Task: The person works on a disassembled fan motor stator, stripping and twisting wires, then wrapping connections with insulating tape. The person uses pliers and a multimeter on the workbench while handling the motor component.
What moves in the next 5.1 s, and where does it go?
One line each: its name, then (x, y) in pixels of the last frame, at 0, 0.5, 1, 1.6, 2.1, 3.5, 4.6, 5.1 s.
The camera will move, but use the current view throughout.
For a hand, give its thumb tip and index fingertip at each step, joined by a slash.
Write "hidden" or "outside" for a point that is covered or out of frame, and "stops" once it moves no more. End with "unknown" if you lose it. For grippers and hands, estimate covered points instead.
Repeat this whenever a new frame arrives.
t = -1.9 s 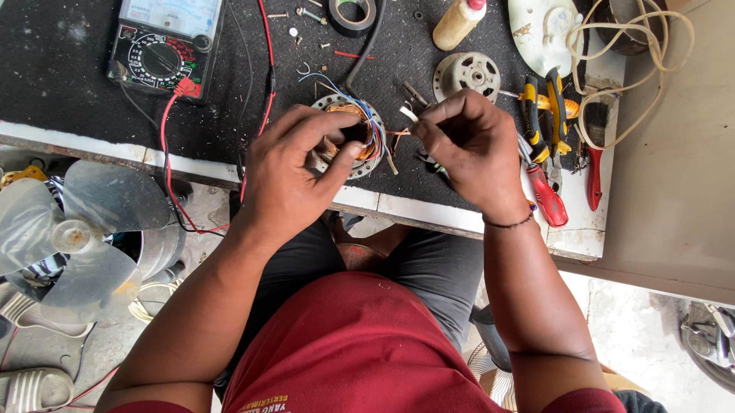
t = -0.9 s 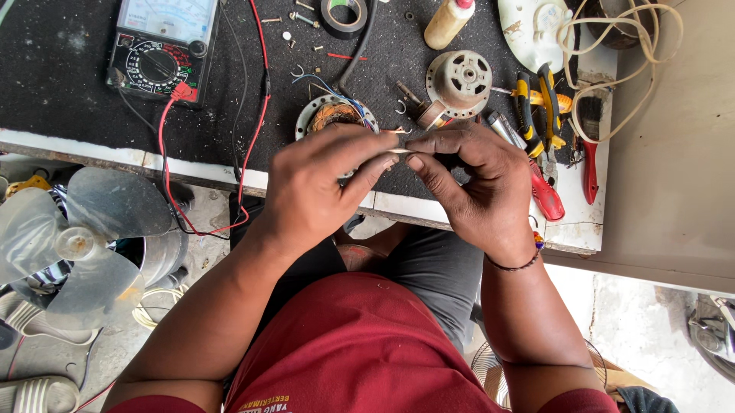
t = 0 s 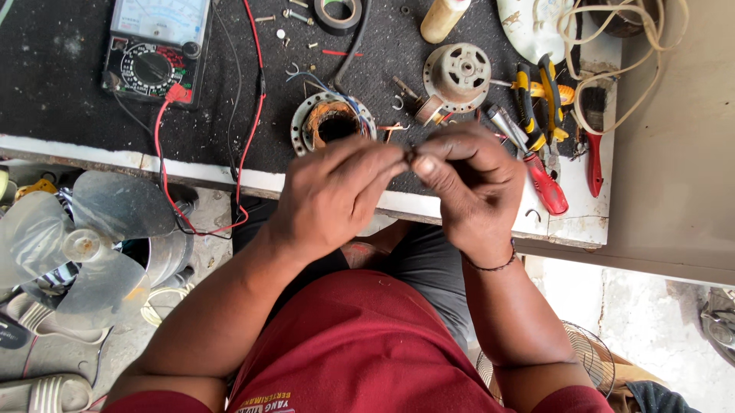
short white insulating sleeve: (407, 157) (358, 131) (330, 180) (339, 163) (341, 153) (351, 150) stops
left hand: (393, 155)/(412, 152) (346, 137)/(352, 123) (325, 183)/(330, 180) (329, 168)/(334, 154) (330, 157)/(337, 147) (338, 155)/(344, 152) (338, 150)/(343, 145) (338, 152)/(344, 147)
right hand: (421, 156)/(422, 150) (425, 136)/(420, 118) (381, 174)/(385, 168) (361, 154)/(368, 138) (360, 150)/(360, 144) (362, 148)/(363, 139) (369, 153)/(368, 147) (363, 148)/(363, 141)

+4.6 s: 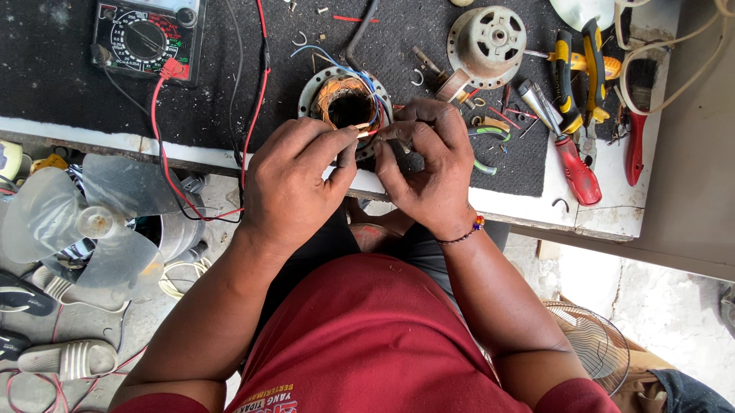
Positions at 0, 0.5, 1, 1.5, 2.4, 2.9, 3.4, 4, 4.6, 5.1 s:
short cream insulating sleeve: (404, 147) (404, 147) (404, 147) (404, 147) (404, 147) (404, 147) (404, 147) (386, 83) (407, 141) (392, 189)
left hand: (350, 138)/(356, 132) (350, 140)/(356, 134) (357, 134)/(363, 129) (348, 135)/(355, 143) (369, 150)/(367, 143) (391, 133)/(383, 128) (370, 133)/(372, 135) (368, 137)/(369, 138) (368, 169)/(366, 159) (384, 189)/(390, 177)
right hand: (384, 142)/(384, 135) (378, 135)/(378, 128) (375, 134)/(378, 126) (376, 132)/(377, 130) (448, 121)/(446, 109) (403, 117)/(405, 112) (442, 131)/(427, 132) (381, 104)/(396, 108) (413, 150)/(417, 140) (400, 197)/(413, 178)

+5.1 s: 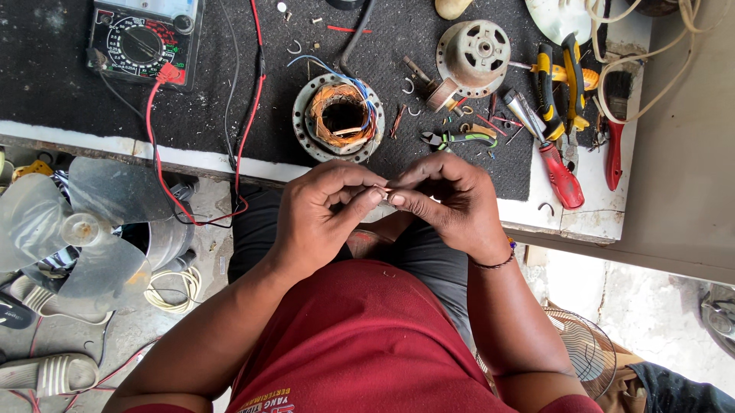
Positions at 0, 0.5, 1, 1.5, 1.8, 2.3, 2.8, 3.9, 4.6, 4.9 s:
short cream insulating sleeve: (386, 189) (377, 194) (379, 189) (362, 173) (359, 155) (356, 146) (355, 145) stops
left hand: (378, 190)/(383, 178) (366, 195)/(376, 186) (370, 194)/(374, 180) (354, 174)/(358, 170) (355, 157)/(354, 155) (351, 148)/(349, 147) (351, 147)/(350, 145) (350, 144)/(357, 152) (353, 140)/(350, 143) (349, 139)/(347, 146)
right hand: (393, 198)/(406, 180) (388, 208)/(394, 193) (384, 195)/(386, 185) (392, 160)/(389, 153) (377, 136)/(371, 130) (377, 133)/(369, 129) (377, 135)/(368, 131) (372, 131)/(372, 132) (372, 128)/(370, 130) (368, 133)/(370, 128)

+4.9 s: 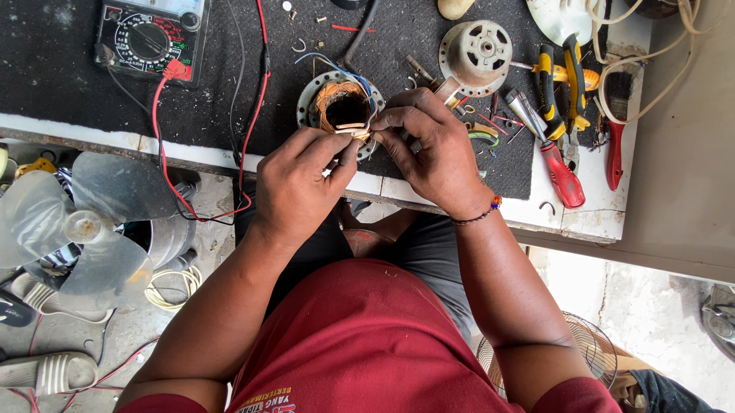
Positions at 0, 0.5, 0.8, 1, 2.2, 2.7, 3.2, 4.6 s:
left hand: (353, 135)/(351, 142) (355, 137)/(353, 145) (353, 137)/(353, 145) (355, 136)/(357, 145) (363, 139)/(363, 146) (363, 139)/(363, 141) (364, 136)/(363, 135) (367, 142)/(369, 138)

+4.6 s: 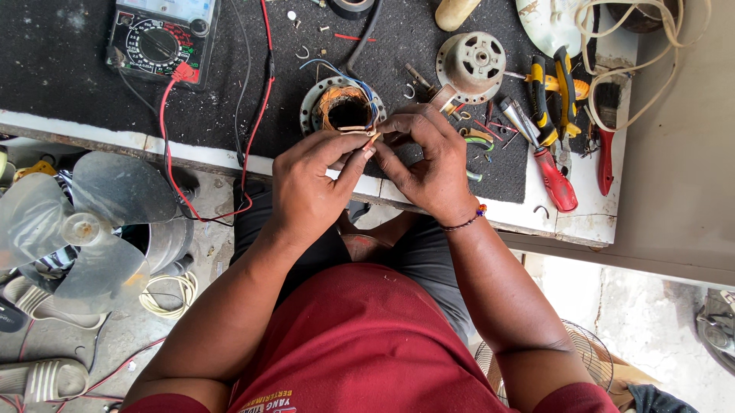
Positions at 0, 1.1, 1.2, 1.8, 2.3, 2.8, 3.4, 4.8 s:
left hand: (369, 143)/(371, 139) (365, 138)/(357, 129) (364, 136)/(352, 117) (378, 130)/(408, 102) (378, 144)/(389, 135) (383, 130)/(388, 129) (383, 126)/(379, 126) (387, 125)/(381, 128)
right hand: (374, 138)/(379, 128) (379, 143)/(387, 134) (378, 144)/(384, 136) (391, 150)/(396, 149) (403, 149)/(405, 156) (407, 140)/(413, 138) (400, 140)/(406, 139) (399, 142)/(398, 130)

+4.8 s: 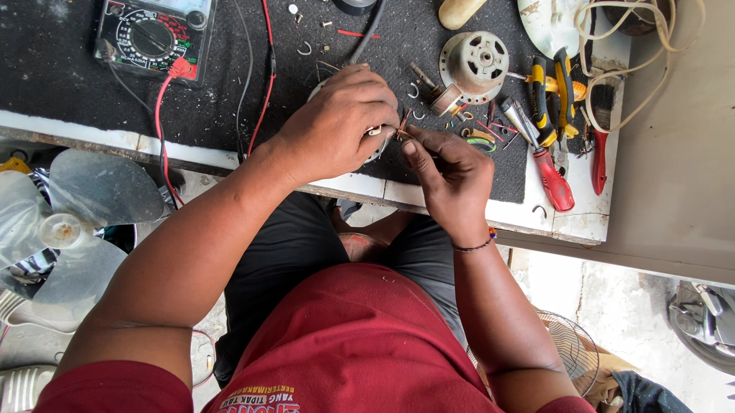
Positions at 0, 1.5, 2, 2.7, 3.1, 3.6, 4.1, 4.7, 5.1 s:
left hand: (396, 128)/(390, 131) (396, 131)/(391, 135) (391, 130)/(388, 131) (382, 129)/(385, 127) (383, 128)/(389, 128) (379, 135)/(402, 115) (362, 154)/(384, 131) (372, 157)/(387, 116) (379, 146)/(367, 146)
right hand: (408, 145)/(406, 133) (407, 142)/(403, 131) (408, 139)/(406, 132) (404, 136)/(403, 130) (403, 135)/(402, 129) (407, 139)/(406, 133) (382, 158)/(384, 150) (414, 150)/(410, 151) (427, 134)/(419, 120)

